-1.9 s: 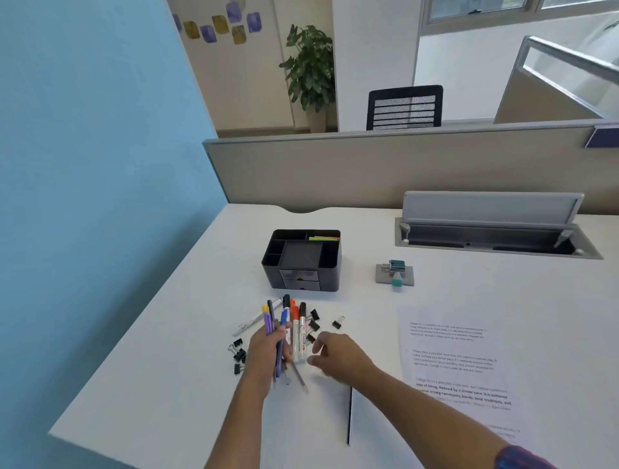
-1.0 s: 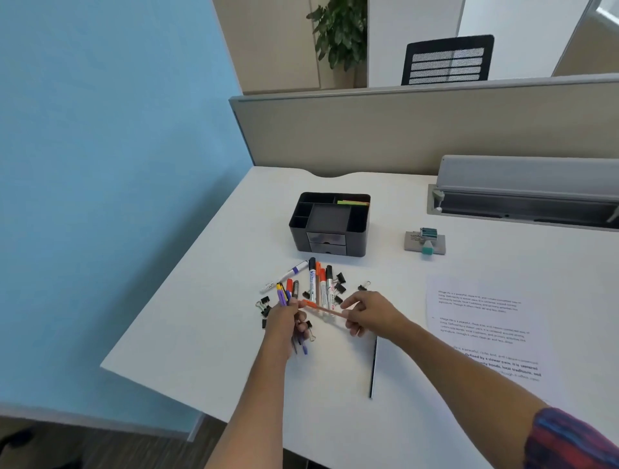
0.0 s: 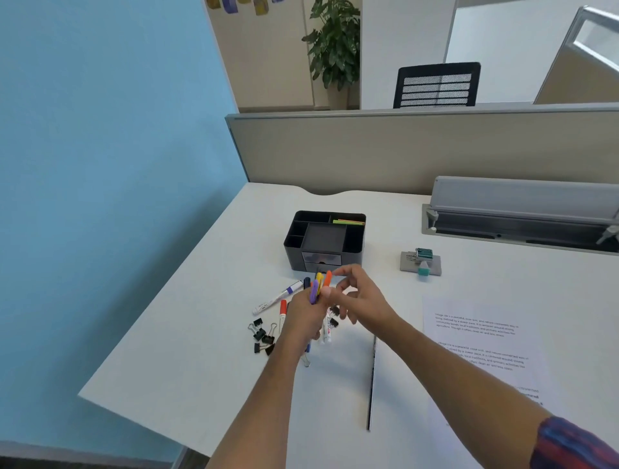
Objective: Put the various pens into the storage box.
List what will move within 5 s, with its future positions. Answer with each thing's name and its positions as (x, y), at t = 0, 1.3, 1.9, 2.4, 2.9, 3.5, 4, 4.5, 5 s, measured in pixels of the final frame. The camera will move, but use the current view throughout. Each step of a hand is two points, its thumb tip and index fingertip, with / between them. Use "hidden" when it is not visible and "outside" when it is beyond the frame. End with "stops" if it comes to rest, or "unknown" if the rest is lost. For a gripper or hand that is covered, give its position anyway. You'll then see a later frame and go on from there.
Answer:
bunch of colored pens: (314, 297) (327, 243) (326, 214) (306, 215) (300, 228) stops
orange-capped pen: (326, 285) hidden hidden hidden hidden (291, 220) stops
black-capped white marker: (324, 313) (324, 313) (324, 313) (324, 313) (324, 313) (324, 313) (324, 313) (335, 331) (334, 312)
left hand: (329, 286)/(330, 304) (344, 245)/(337, 247) (294, 242)/(294, 241) (296, 259)/(292, 244) (292, 264)/(291, 244) (303, 274)/(301, 264) (314, 306)/(314, 304) (315, 305)/(305, 303) (318, 295)/(311, 306)
right hand: (323, 286)/(333, 276) (326, 237)/(324, 238) (342, 202)/(340, 202) (315, 204)/(312, 209) (309, 230)/(296, 220) (310, 273)/(307, 274) (325, 310)/(320, 303) (329, 314)/(323, 305) (324, 298)/(325, 274)

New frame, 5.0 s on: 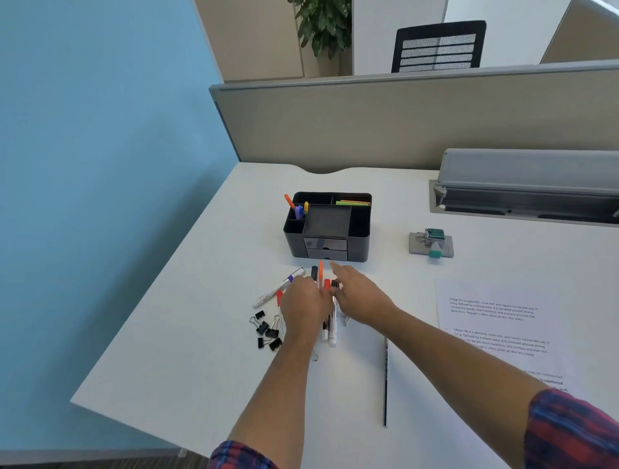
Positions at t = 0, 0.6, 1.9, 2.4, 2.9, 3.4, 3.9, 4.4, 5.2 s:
orange-capped pen: (321, 278) (310, 207) (288, 214) stops
gray pen: (292, 325) (292, 325) (292, 325) (292, 325) (292, 325) (292, 325) (292, 325) (298, 322) (300, 262)
red-capped white marker: (274, 307) (274, 307) (274, 307) (274, 307) (280, 318) (288, 329) (273, 326) (277, 334) (256, 322)
black-capped white marker: (340, 300) (338, 323) stops
left hand: (323, 284)/(316, 296) (309, 248)/(298, 228) (299, 259)/(289, 237) (307, 311)/(292, 307) (303, 324)/(286, 314) (302, 320)/(288, 313) (279, 316)/(274, 299) (285, 317)/(274, 301) (279, 311)/(273, 297)
right hand: (331, 287)/(330, 261) (315, 193)/(316, 194) (310, 224)/(307, 224) (333, 306)/(338, 296) (329, 317)/(338, 297) (331, 320)/(334, 304) (338, 320)/(334, 309) (303, 326)/(302, 317) (297, 273)/(301, 270)

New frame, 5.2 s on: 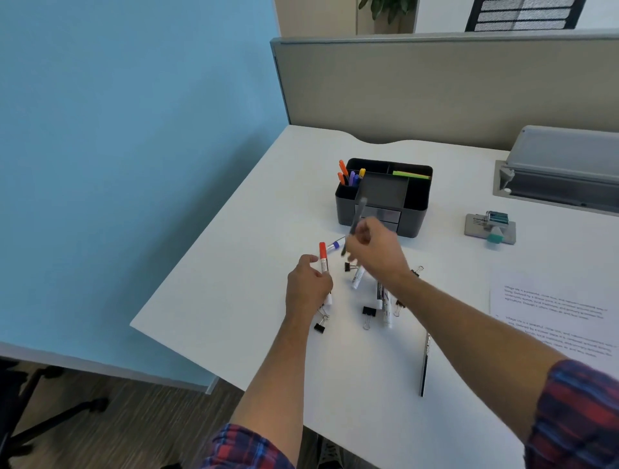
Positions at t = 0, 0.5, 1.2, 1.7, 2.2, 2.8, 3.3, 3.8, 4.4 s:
gray pen: (354, 226) (360, 169) (352, 178) stops
red-capped white marker: (325, 270) (305, 266) (312, 222) (327, 237) (338, 252) (374, 277) (387, 277) (397, 300) (326, 325)
blue and white marker: (333, 248) (333, 248) (333, 248) (334, 246) (328, 236) (353, 254) hidden hidden (310, 274)
black-capped white marker: (359, 277) (359, 277) (359, 277) (359, 277) (359, 277) (359, 277) (374, 256) (378, 263) (321, 272)
black-capped white marker: (387, 303) (387, 303) (387, 303) (387, 303) (387, 303) (387, 303) (384, 284) stops
left hand: (324, 273)/(318, 260) (326, 272)/(319, 257) (319, 241)/(316, 245) (323, 251)/(317, 247) (321, 253)/(320, 256) (349, 268)/(343, 274) (362, 274)/(352, 276) (369, 288)/(358, 284) (315, 291)/(319, 289)
right hand: (349, 238)/(353, 235) (353, 165)/(359, 171) (351, 199)/(349, 198) (359, 248)/(366, 251) (421, 251)/(421, 252) (400, 294)/(405, 296) (367, 299)/(388, 307) (386, 300)/(396, 308) (389, 302)/(397, 304)

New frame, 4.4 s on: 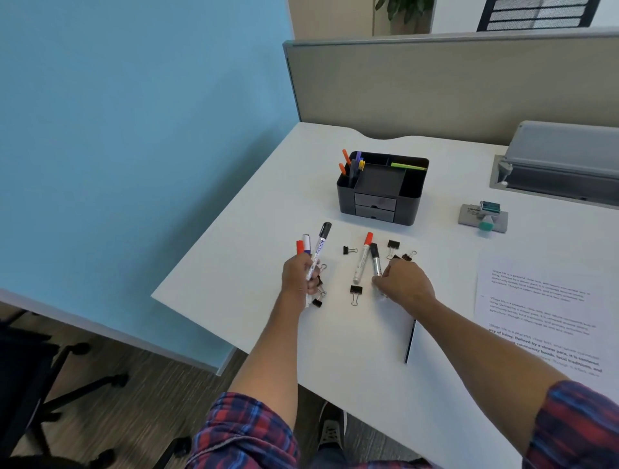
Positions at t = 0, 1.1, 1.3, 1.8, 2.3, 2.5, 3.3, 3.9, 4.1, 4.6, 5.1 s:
red-capped white marker: (301, 257) (334, 266) (339, 268) (344, 264) (342, 252) (346, 248) (312, 220) (312, 178) (316, 168) (326, 159) (333, 170)
blue and white marker: (307, 248) (339, 247) (344, 247) (347, 241) (349, 230) (357, 230) (312, 192) (317, 165) (322, 156) (333, 151) (341, 163)
black-capped white marker: (318, 250) (344, 257) (350, 256) (355, 248) (359, 234) (351, 229) (321, 207) (328, 175) (332, 164) (341, 159) (348, 167)
black-capped white marker: (376, 265) (361, 264) (358, 262) (363, 253) (362, 246) (364, 242) (370, 162) (357, 173) (349, 167) (349, 167) hidden
left hand: (313, 267)/(317, 266) (346, 266)/(352, 264) (349, 261)/(359, 261) (358, 248)/(362, 247) (363, 236)/(362, 235) (366, 234)/(368, 234) (318, 199)/(325, 212) (331, 174)/(327, 181) (336, 165)/(330, 168) (343, 161)/(337, 162) (351, 175)/(345, 179)
right hand: (381, 281)/(389, 283) (360, 274)/(364, 274) (360, 274)/(363, 274) (366, 259)/(364, 269) (361, 235)/(376, 227) (368, 223)/(375, 226) (380, 152)/(384, 148) (360, 164)/(364, 156) (368, 170)/(364, 161) (382, 187)/(376, 175) (373, 191)/(371, 174)

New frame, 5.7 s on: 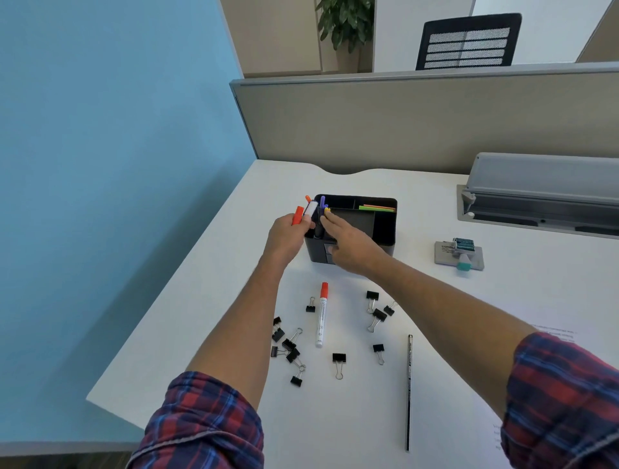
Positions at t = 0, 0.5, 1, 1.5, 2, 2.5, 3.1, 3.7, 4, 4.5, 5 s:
red-capped white marker: (297, 218) (279, 198) (300, 216) (290, 219) (293, 211) (307, 226) stops
blue and white marker: (309, 211) (294, 201) (311, 216) stops
red-capped white marker: (322, 314) (322, 314) (322, 314) (322, 314) (322, 314) (322, 314) (322, 314) (326, 326) (334, 273) (344, 228) (338, 224)
left hand: (305, 214)/(314, 225) (294, 189)/(292, 199) (314, 215)/(311, 227) (298, 217)/(301, 223) (294, 201)/(294, 192) (300, 216)/(298, 200) (310, 246)/(306, 224) (302, 283)/(306, 277) (284, 263)/(295, 231) (292, 271)/(305, 234) (307, 275)/(311, 243)
right hand: (332, 249)/(323, 217) (339, 258)/(314, 222) (337, 253)/(319, 205) (332, 252)/(316, 215) (345, 264)/(327, 224) (352, 271)/(332, 236) (349, 317)/(314, 292) (342, 319)/(333, 314) (341, 274)/(336, 269) (353, 226)/(351, 213) (344, 217)/(345, 206)

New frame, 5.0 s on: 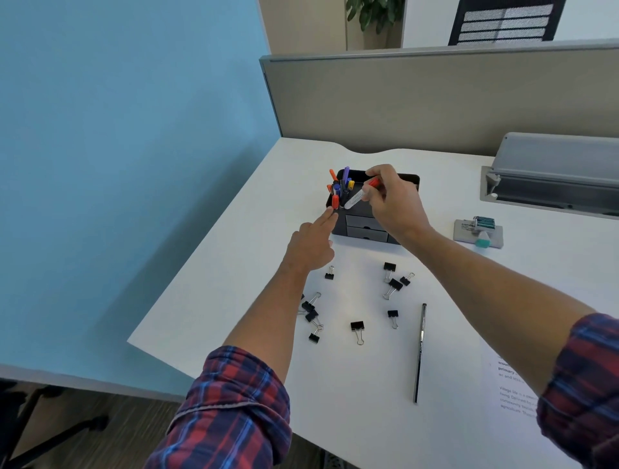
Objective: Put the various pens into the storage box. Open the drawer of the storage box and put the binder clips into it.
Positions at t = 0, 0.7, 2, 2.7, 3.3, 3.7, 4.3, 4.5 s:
red-capped white marker: (362, 192) (341, 195) (338, 201) stops
left hand: (328, 242)/(334, 213) (325, 240)/(335, 213) (326, 237)/(340, 202) stops
right hand: (368, 185)/(369, 175) (349, 189)/(351, 188) (373, 247)/(365, 239) (361, 264)/(357, 240) (364, 262)/(357, 237) (365, 255)/(356, 231) (378, 262)/(362, 252) (377, 263)/(363, 255)

